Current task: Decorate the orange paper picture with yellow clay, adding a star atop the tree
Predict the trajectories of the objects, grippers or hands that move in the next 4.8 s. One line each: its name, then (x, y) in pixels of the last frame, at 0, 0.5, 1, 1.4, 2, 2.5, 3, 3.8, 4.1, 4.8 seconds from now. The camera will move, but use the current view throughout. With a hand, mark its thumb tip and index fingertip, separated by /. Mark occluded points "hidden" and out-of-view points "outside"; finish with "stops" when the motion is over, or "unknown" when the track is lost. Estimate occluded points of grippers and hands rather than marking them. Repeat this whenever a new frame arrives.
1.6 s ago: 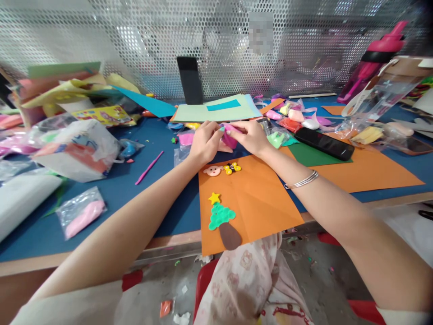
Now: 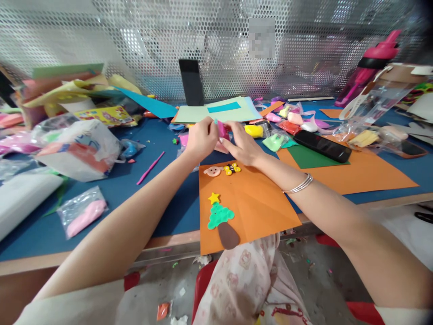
bright pink clay packet: (222, 132) (228, 139) (230, 138) (229, 133) (231, 127) (233, 133) (231, 138) (226, 134) stops
left hand: (219, 122)/(217, 128) (228, 134)/(229, 137) (228, 133)/(228, 138) (227, 132)/(226, 137) (232, 133)/(231, 141) (231, 133)/(229, 140) (228, 135)/(227, 141) (220, 128)/(216, 138) (226, 134)/(227, 139) (225, 137)/(224, 142)
right hand: (220, 137)/(220, 125) (225, 122)/(226, 137) (228, 125)/(229, 130) (228, 122)/(229, 131) (231, 122)/(231, 127) (231, 119)/(230, 130) (229, 127)/(230, 133) (232, 126)/(232, 138) (224, 126)/(229, 140) (229, 134)/(228, 130)

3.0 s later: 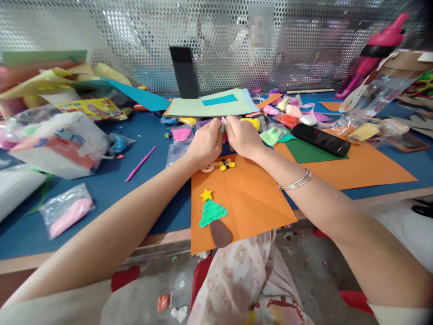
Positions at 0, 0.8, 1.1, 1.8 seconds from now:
left hand: (222, 129)/(221, 136) (213, 121)/(209, 132) (220, 128)/(220, 134) (219, 131)/(218, 136)

